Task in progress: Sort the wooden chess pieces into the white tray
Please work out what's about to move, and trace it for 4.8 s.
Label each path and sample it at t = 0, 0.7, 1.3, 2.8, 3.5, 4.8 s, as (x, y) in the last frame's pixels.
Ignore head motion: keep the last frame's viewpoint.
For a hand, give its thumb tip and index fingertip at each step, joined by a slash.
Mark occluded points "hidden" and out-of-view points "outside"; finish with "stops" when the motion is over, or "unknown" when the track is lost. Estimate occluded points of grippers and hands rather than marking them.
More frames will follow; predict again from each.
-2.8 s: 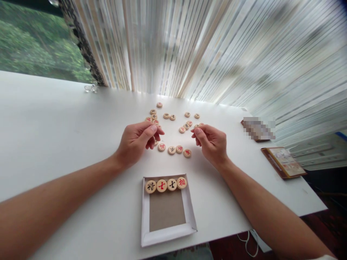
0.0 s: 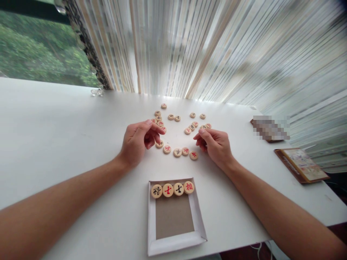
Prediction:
round wooden chess piece with black character: hidden hidden hidden (205, 136) (205, 136) (179, 124)
left hand: (153, 121)/(162, 135) (146, 119)/(147, 118) (149, 122)/(150, 119) (151, 122)/(151, 120) (151, 123)/(149, 120) (160, 127)/(160, 126)
right hand: (198, 128)/(195, 141) (198, 128)/(194, 141) (197, 128)/(194, 142) (201, 100)/(198, 101) (208, 117)/(209, 117) (176, 126)/(178, 123)

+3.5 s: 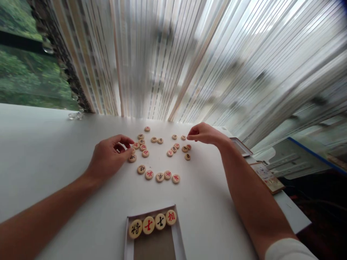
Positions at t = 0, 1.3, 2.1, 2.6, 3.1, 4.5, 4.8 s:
round wooden chess piece with black character: (188, 157) (162, 149) (160, 168) (161, 168) (155, 159) (158, 162) (160, 167)
left hand: (134, 148)/(133, 145) (142, 153)/(143, 151) (160, 171)/(161, 167) (162, 171)/(162, 167) (154, 161)/(155, 152) (157, 165)/(157, 157) (161, 169)/(161, 162)
right hand: (188, 139)/(190, 139) (158, 153)/(160, 148) (159, 175)/(161, 166) (158, 175)/(161, 166) (153, 161)/(152, 154) (154, 167)/(153, 156) (152, 175)/(156, 162)

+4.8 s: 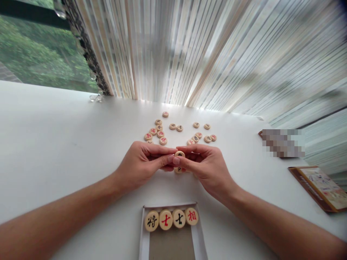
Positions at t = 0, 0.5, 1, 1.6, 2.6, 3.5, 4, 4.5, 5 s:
round wooden chess piece with black character: (179, 157) (178, 154) (176, 154) (176, 151) (177, 150) (178, 158) stops
left hand: (182, 159)/(181, 152) (181, 164)/(179, 153) (179, 158)/(175, 149) (179, 159)/(175, 147) (181, 156)/(179, 156) (182, 167)/(183, 158) (181, 165)/(182, 154) (180, 167)/(182, 158) (179, 166)/(181, 152)
right hand: (171, 165)/(175, 151) (174, 158)/(175, 151) (174, 162)/(174, 146) (173, 165)/(178, 145) (175, 156)/(173, 152) (172, 163)/(176, 165) (171, 167)/(170, 159) (172, 163)/(170, 161) (174, 160)/(171, 161)

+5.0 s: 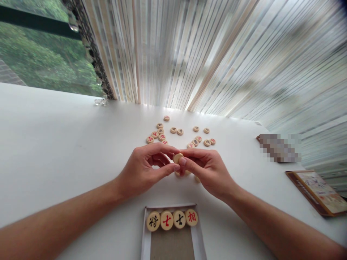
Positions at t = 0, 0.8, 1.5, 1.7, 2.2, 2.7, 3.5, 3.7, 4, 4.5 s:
round wooden chess piece with black character: (178, 159) (180, 169) (156, 252) (156, 250) (153, 249) (152, 247) stops
round wooden chess piece with black character: (196, 142) (196, 142) (196, 142) (196, 142) (196, 142) (196, 142) (196, 142) (196, 142) (198, 145) (187, 155)
left hand: (181, 168)/(182, 154) (168, 155)/(171, 149) (164, 157)/(172, 152) (163, 157)/(172, 152) (163, 157)/(172, 152) (164, 158)/(173, 153) (165, 156)/(170, 151) (165, 156)/(170, 150) (164, 158)/(171, 152) (176, 159)/(177, 156)
right hand: (176, 162)/(172, 163) (176, 179)/(177, 168) (157, 257)/outside (157, 257)/(157, 259) outside outside (208, 138)/(204, 138) (202, 144)/(194, 137) (197, 149)/(195, 146) (185, 165)/(186, 152)

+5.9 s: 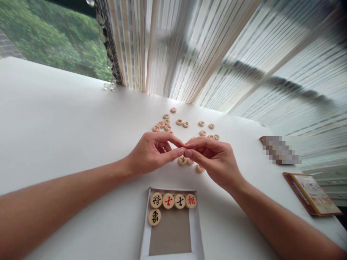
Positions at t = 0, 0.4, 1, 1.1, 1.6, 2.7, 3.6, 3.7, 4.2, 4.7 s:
left hand: (186, 153)/(184, 149) (187, 152)/(186, 149) (186, 150)/(187, 145) (185, 150)/(187, 142) (186, 152)/(187, 141) (186, 157)/(190, 149) (186, 155)/(189, 146) (186, 155)/(190, 147) (186, 157)/(192, 149) (187, 160)/(191, 151)
right hand: (184, 154)/(186, 149) (185, 153)/(187, 149) (187, 148)/(186, 140) (188, 148)/(186, 139) (186, 149)/(185, 140) (181, 161)/(187, 150) (183, 160)/(184, 148) (183, 161)/(184, 151) (184, 158)/(187, 155) (184, 155)/(186, 157)

